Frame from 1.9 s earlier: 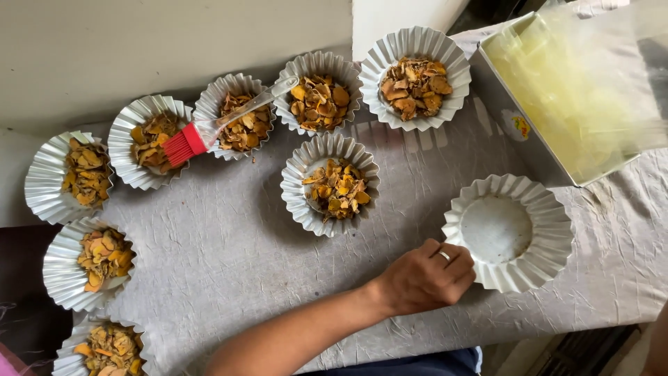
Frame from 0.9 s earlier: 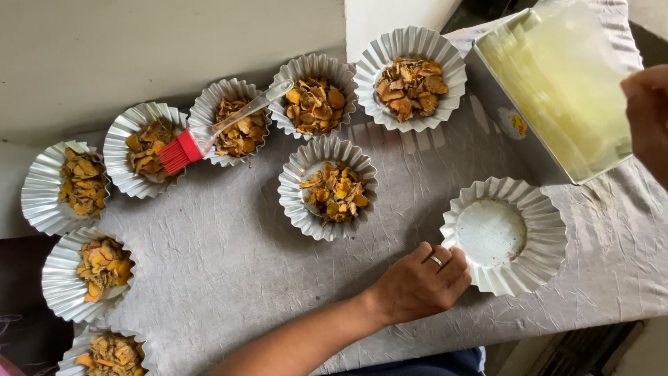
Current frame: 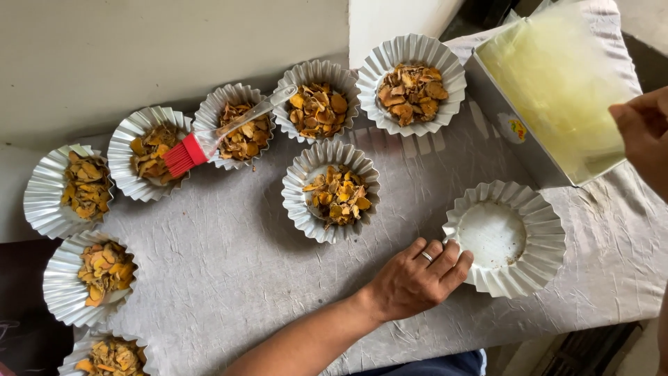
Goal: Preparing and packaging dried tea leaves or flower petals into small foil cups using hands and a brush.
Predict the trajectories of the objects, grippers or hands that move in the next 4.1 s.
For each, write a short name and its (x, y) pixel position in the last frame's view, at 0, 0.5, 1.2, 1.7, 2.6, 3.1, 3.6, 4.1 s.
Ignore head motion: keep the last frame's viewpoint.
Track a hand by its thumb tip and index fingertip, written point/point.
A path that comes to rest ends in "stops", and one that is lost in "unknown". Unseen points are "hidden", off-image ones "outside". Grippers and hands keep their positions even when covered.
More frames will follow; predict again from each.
empty fluted foil cup: (504, 238) (504, 238) (553, 251) (576, 262) stops
clear plastic zip bag: (584, 89) (495, 137) (322, 228) (368, 232) (402, 226) (412, 224) (398, 240) (405, 208)
left hand: (458, 261)/(468, 255) (457, 273)/(472, 250) (320, 261)/(331, 251) (361, 257)/(359, 231) (359, 259)/(374, 242) (371, 263)/(376, 235) (375, 276)/(368, 230) (358, 268)/(347, 225)

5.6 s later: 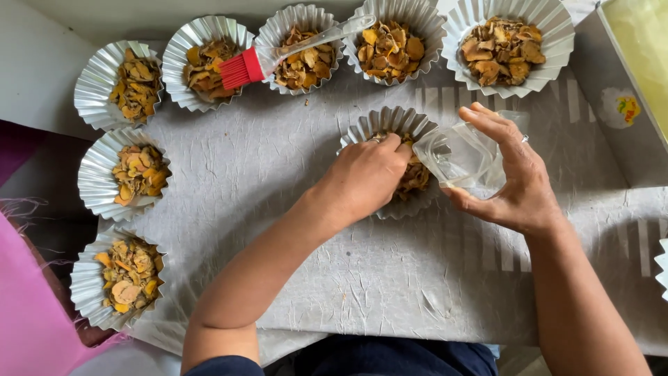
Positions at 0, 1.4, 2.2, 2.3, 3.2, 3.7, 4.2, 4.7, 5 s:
clear plastic zip bag: (468, 157) (464, 161) (453, 164) (452, 164) (455, 165) (446, 169) (446, 171) (438, 151) (433, 161)
fluted foil cup with dried slices: (391, 162) (377, 160) stops
bunch of dried orange slices: (405, 167) (438, 170) (448, 170) (448, 170) (442, 170) (444, 168) (443, 174) (436, 154) (432, 162)
left hand: (386, 162)/(400, 160) (423, 156)/(428, 152) (358, 163)/(377, 156) (357, 160)/(376, 156) (417, 170)/(424, 139) (369, 150)/(369, 149) (423, 173)/(429, 162) (363, 163)/(392, 139) (353, 148)/(371, 150)
right hand: (446, 191)/(469, 117) (420, 193)/(457, 125) (420, 197)/(463, 122) (420, 197)/(462, 122) (418, 196)/(459, 124) (424, 202)/(464, 125) (419, 207)/(457, 130) (415, 186)/(460, 102) (410, 195)/(448, 118)

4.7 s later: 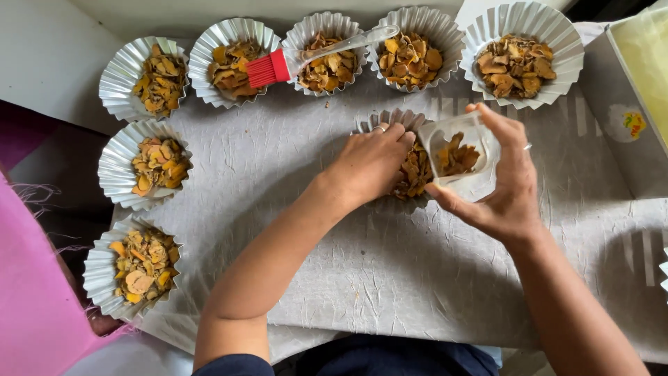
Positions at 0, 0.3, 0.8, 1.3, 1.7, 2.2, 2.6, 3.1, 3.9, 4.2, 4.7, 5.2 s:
clear plastic zip bag: (459, 155) (453, 164) (451, 167) (452, 170) (470, 160) (467, 165) (466, 166) (462, 159) (459, 166) (452, 170) stops
bunch of dried orange slices: (457, 157) (452, 165) (450, 167) (453, 169) (461, 163) (461, 161) (461, 159) (461, 157) (454, 167) (452, 169) (449, 164) (446, 168)
left hand: (378, 166)/(408, 144) (368, 151)/(386, 154) (368, 154)/(391, 150) (372, 152)/(385, 155) (393, 147)/(393, 136) (398, 163)/(394, 154) (413, 167)/(407, 151) (367, 157)/(379, 150) (371, 171)/(387, 174) (375, 158)/(384, 169) (409, 144)/(409, 148) (427, 153)/(435, 143)
right hand: (434, 188)/(484, 109) (428, 197)/(471, 124) (427, 199)/(467, 129) (427, 200)/(469, 129) (435, 186)/(481, 124) (421, 189)/(463, 133) (420, 191)/(461, 133) (433, 189)/(485, 122) (429, 198)/(473, 129) (430, 201)/(472, 131) (424, 195)/(472, 128) (424, 196)/(471, 130)

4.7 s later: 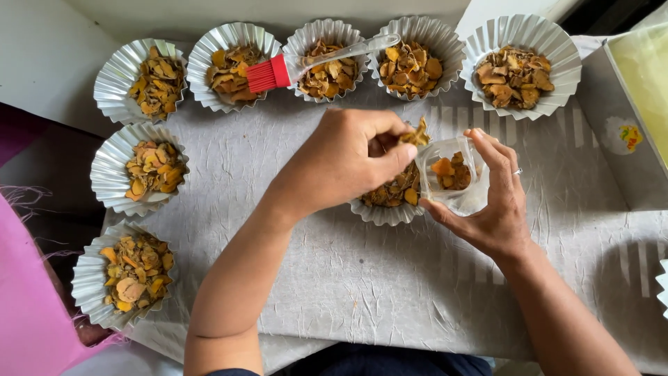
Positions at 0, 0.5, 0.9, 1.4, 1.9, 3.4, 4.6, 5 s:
clear plastic zip bag: (455, 174) (456, 177) (504, 171) (479, 178) (474, 177) (462, 176) (454, 127) (446, 148)
bunch of dried orange slices: (451, 172) (448, 176) (494, 176) (467, 179) (471, 177) (460, 175) (443, 134) (443, 150)
left hand: (413, 152)/(413, 156) (431, 162)/(438, 151) (358, 161)/(373, 156) (358, 173)/(380, 169) (358, 161)/(383, 168) (462, 203)/(465, 159) (390, 122)/(417, 108) (423, 173)/(412, 126)
right hand: (425, 203)/(474, 137) (425, 204)/(473, 139) (465, 205)/(523, 133) (442, 217)/(503, 145) (440, 210)/(507, 141) (435, 205)/(499, 139) (500, 161)/(504, 166) (493, 161)/(488, 161)

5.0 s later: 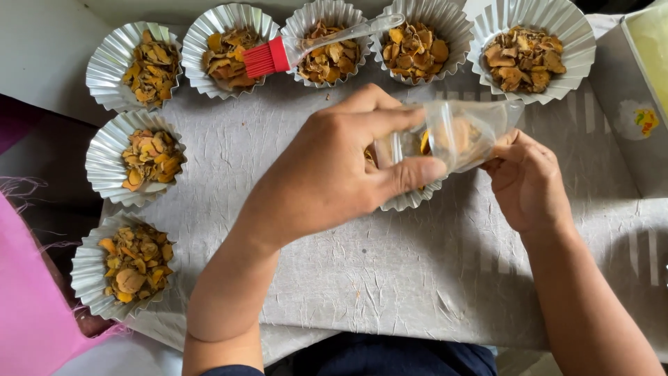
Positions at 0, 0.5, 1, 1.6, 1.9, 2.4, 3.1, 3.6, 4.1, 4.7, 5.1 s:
clear plastic zip bag: (454, 136) (493, 181) (518, 158) (478, 172) (475, 174) (502, 156) (472, 163) (468, 160) (510, 160) (516, 163) (479, 170)
bunch of dried orange slices: (451, 138) (495, 185) (528, 161) (478, 180) (475, 179) (504, 162) (473, 161) (452, 161) (496, 165) (516, 170) (476, 173)
left hand: (433, 162)/(420, 113) (483, 199)/(486, 176) (409, 182)/(406, 153) (382, 173)/(383, 149) (360, 159)/(381, 161) (387, 160)/(388, 154) (409, 160)/(412, 145) (435, 140)/(433, 133) (351, 176)/(379, 152) (369, 163)/(389, 146) (361, 155)/(386, 153)
right hand: (501, 150)/(496, 149) (453, 241)/(539, 133) (476, 181)/(547, 114) (436, 202)/(479, 140) (435, 202)/(488, 137) (465, 188)/(528, 121) (420, 183)/(468, 130) (422, 181)/(484, 122) (464, 202)/(554, 121) (474, 196)/(551, 121) (441, 200)/(500, 134)

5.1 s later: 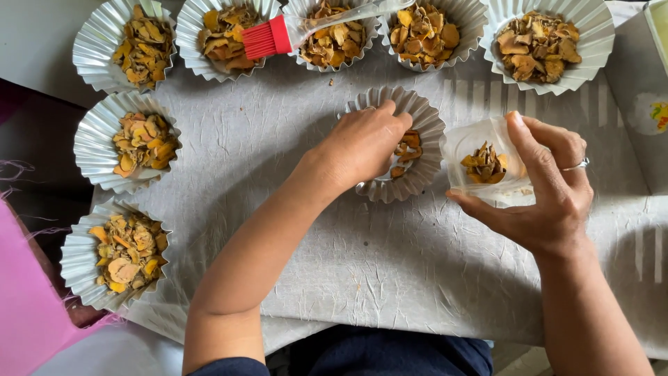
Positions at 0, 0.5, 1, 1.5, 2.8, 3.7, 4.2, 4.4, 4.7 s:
clear plastic zip bag: (488, 162) (486, 162) (477, 162) (476, 158) (559, 164) (534, 149) (524, 148) (510, 153) (477, 164)
bunch of dried orange slices: (485, 165) (481, 166) (473, 165) (470, 157) (547, 162) (522, 157) (520, 159) (509, 158) (464, 166)
left hand: (363, 144)/(390, 143) (377, 152)/(389, 142) (406, 144)/(395, 139) (472, 109)/(458, 94) (420, 127)/(429, 102) (377, 149)/(402, 146) (388, 145)/(394, 151) (406, 128)/(404, 131) (427, 172)/(417, 181)
right hand: (447, 192)/(514, 124) (443, 194)/(509, 124) (436, 194)/(503, 125) (431, 184)/(509, 117) (510, 198)/(613, 119) (479, 195)/(578, 110) (470, 191)/(575, 108) (456, 189)/(549, 111) (426, 195)/(499, 133)

